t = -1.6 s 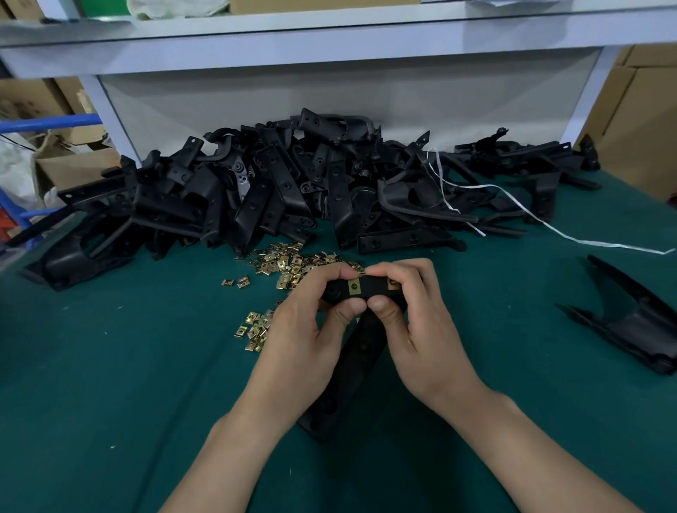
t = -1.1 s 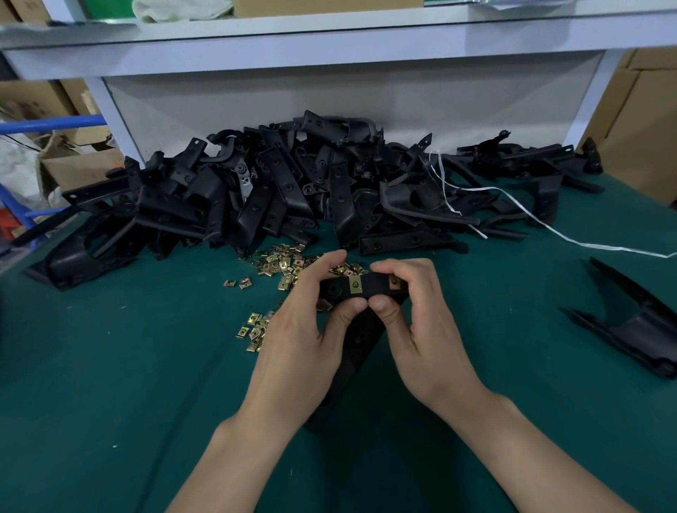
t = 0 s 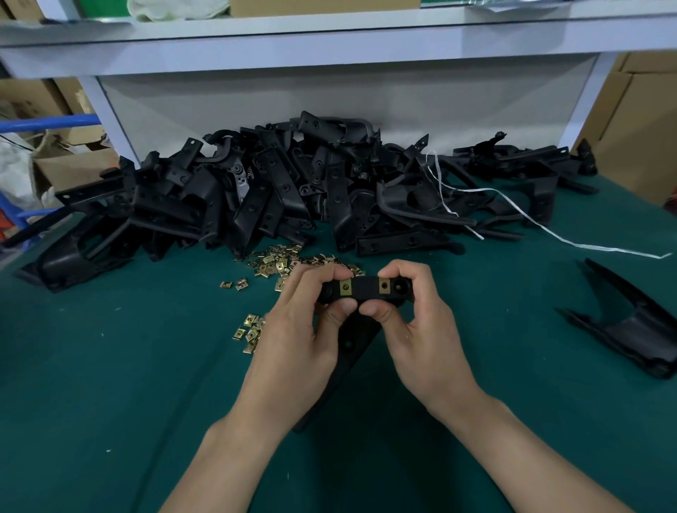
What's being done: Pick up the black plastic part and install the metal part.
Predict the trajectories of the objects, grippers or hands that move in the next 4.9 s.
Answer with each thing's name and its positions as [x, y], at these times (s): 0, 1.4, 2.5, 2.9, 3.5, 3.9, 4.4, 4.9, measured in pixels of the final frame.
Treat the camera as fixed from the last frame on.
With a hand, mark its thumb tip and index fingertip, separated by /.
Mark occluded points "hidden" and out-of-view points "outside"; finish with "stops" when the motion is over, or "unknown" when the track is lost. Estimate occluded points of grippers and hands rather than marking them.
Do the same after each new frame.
black plastic bracket with two brass clips: [354, 333] [428, 301] [375, 342] [379, 346] stops
left hand: [345, 299]/[351, 273] [322, 279]/[339, 252] [323, 322]/[342, 263] [324, 319]/[347, 275] [322, 315]/[344, 279] [323, 315]/[346, 280] [324, 315]/[344, 282] [325, 316]/[345, 268]
right hand: [363, 296]/[377, 274] [415, 262]/[402, 255] [370, 305]/[386, 277] [367, 305]/[363, 273] [369, 303]/[363, 278] [370, 300]/[366, 280] [371, 303]/[365, 279] [364, 303]/[366, 275]

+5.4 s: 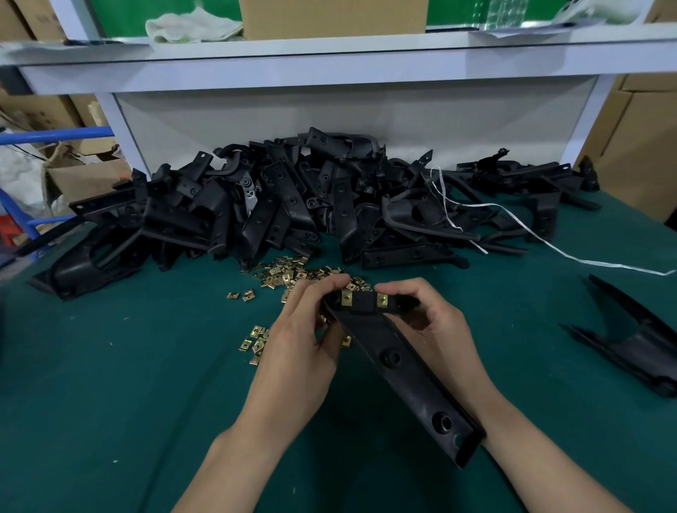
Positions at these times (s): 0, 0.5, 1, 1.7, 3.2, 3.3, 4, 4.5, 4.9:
black plastic bracket with two brass clips: [389, 358] [388, 354] [385, 253] [381, 263] [380, 265] [377, 267] [372, 266] [374, 262] [375, 254]
left hand: [332, 329]/[351, 280] [334, 330]/[351, 287] [368, 319]/[348, 261] [358, 322]/[355, 287] [364, 323]/[363, 285] [365, 324]/[363, 286] [338, 324]/[357, 300] [350, 318]/[366, 296] [341, 320]/[359, 281]
right hand: [371, 316]/[373, 291] [368, 315]/[375, 287] [389, 295]/[389, 322] [376, 316]/[373, 287] [380, 315]/[376, 289] [380, 317]/[374, 290] [376, 321]/[369, 296] [375, 318]/[371, 294] [377, 317]/[367, 281]

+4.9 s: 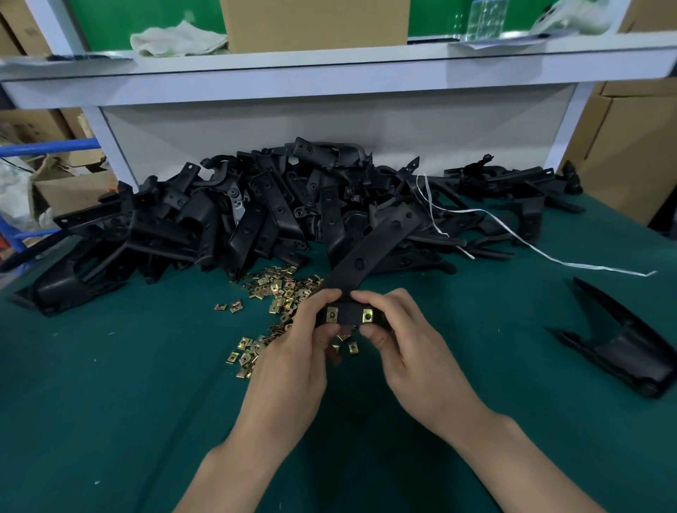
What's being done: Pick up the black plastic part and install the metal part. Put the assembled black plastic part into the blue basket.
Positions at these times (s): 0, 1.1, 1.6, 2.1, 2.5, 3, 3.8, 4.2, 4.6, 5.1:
black plastic bracket with two brass clips: [358, 264] [362, 273] [531, 339] hidden hidden hidden hidden hidden hidden hidden
black plastic angled bracket: [402, 261] [402, 261] [402, 261] [402, 261] [402, 261] [402, 261] [402, 261] [393, 257] [404, 302] [410, 317]
left hand: [326, 331]/[343, 291] [322, 318]/[323, 288] [438, 333]/[418, 309] outside outside [308, 377]/[260, 341] [321, 310]/[306, 286] [320, 315]/[311, 290] [313, 313]/[310, 305] [296, 323]/[293, 315]
right hand: [363, 327]/[352, 291] [359, 333]/[347, 306] [480, 365]/[496, 334] outside outside [354, 351]/[366, 307] [371, 268]/[369, 235] [388, 262]/[384, 231] [417, 285]/[424, 268] [449, 280]/[439, 282]

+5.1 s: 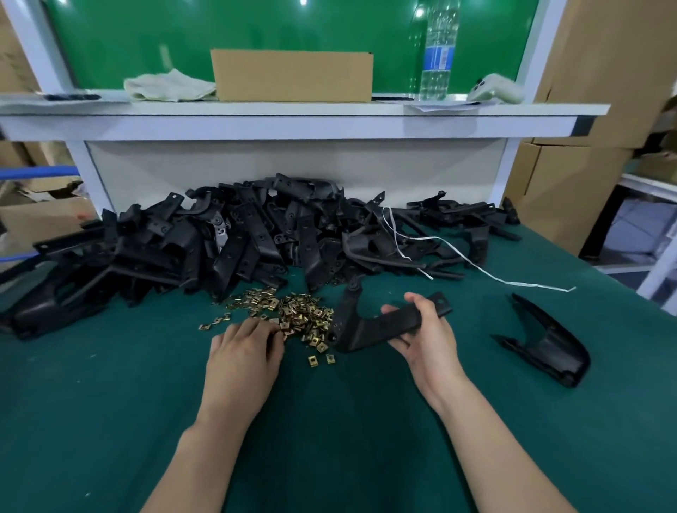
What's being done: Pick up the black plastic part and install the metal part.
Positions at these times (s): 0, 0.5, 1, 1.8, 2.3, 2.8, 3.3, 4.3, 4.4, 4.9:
black plastic angled bracket: [379, 329] [398, 333] [396, 334] [396, 336] [396, 335] [394, 337] [389, 340] [377, 338] [375, 338] [363, 339]
small brass clip nut: hidden hidden [332, 318] hidden hidden [343, 321] [343, 324] [331, 326] [329, 326] [321, 329]
left hand: [278, 338]/[275, 331] [326, 323]/[335, 304] [329, 327]/[333, 316] [326, 321]/[339, 338] [323, 317]/[336, 329] [340, 329]/[343, 315] [342, 327]/[344, 316] [340, 332]/[351, 327] [348, 328]/[353, 321] [340, 323]/[345, 317]
right hand: [410, 296]/[403, 297] [420, 288]/[401, 290] [414, 284]/[395, 288] [412, 283]/[393, 287] [412, 283]/[392, 287] [412, 282]/[392, 286] [409, 281]/[390, 287] [403, 278]/[388, 287] [401, 279]/[384, 287] [392, 283]/[376, 290]

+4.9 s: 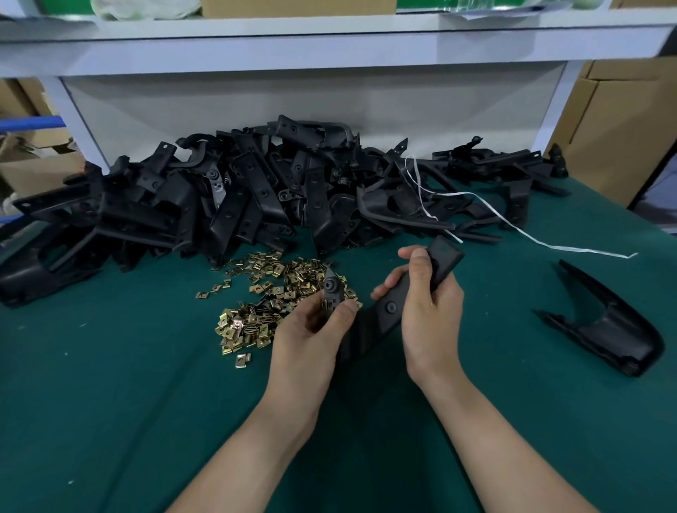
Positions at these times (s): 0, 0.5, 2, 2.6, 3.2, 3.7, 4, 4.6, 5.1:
black plastic angled bracket: [381, 316] [380, 317] [379, 318] [379, 319] [383, 311] [381, 313] [380, 314] [416, 314] [412, 316]
small brass clip nut: [330, 305] [325, 303] [327, 307] [330, 307] [341, 309] [335, 312] [334, 313] [382, 302] [376, 303]
left hand: [353, 298]/[359, 292] [353, 295]/[355, 287] [346, 302]/[331, 342] [347, 302]/[327, 345] [363, 309]/[346, 341] [357, 313]/[338, 340] [356, 311]/[338, 343] [295, 307]/[253, 293] [295, 301]/[289, 296]
right hand: [417, 249]/[397, 257] [417, 249]/[395, 257] [413, 250]/[392, 259] [413, 251]/[392, 259] [414, 251]/[387, 260] [407, 251]/[382, 262] [406, 251]/[381, 264] [444, 248]/[428, 263] [440, 248]/[425, 262]

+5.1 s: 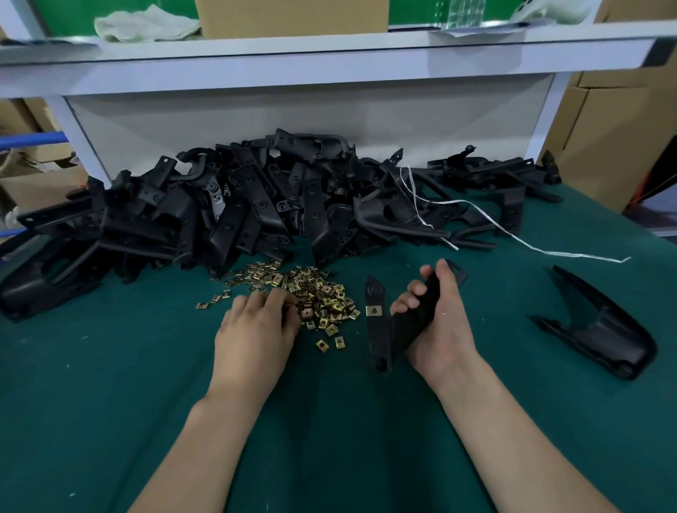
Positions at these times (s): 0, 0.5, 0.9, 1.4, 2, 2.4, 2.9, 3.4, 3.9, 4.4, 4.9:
small brass clip nut: hidden hidden hidden [340, 312] [341, 313] [346, 313] [341, 307] [327, 294] [333, 304] [344, 307] [340, 306]
left hand: [293, 310]/[288, 305] [284, 304]/[278, 303] [288, 301]/[277, 303] [348, 321]/[350, 309] [352, 322]/[347, 308] [356, 321]/[354, 301] [334, 301]/[359, 300] [323, 290]/[334, 296] [335, 301]/[339, 298] [351, 314]/[349, 296] [342, 314]/[341, 302]

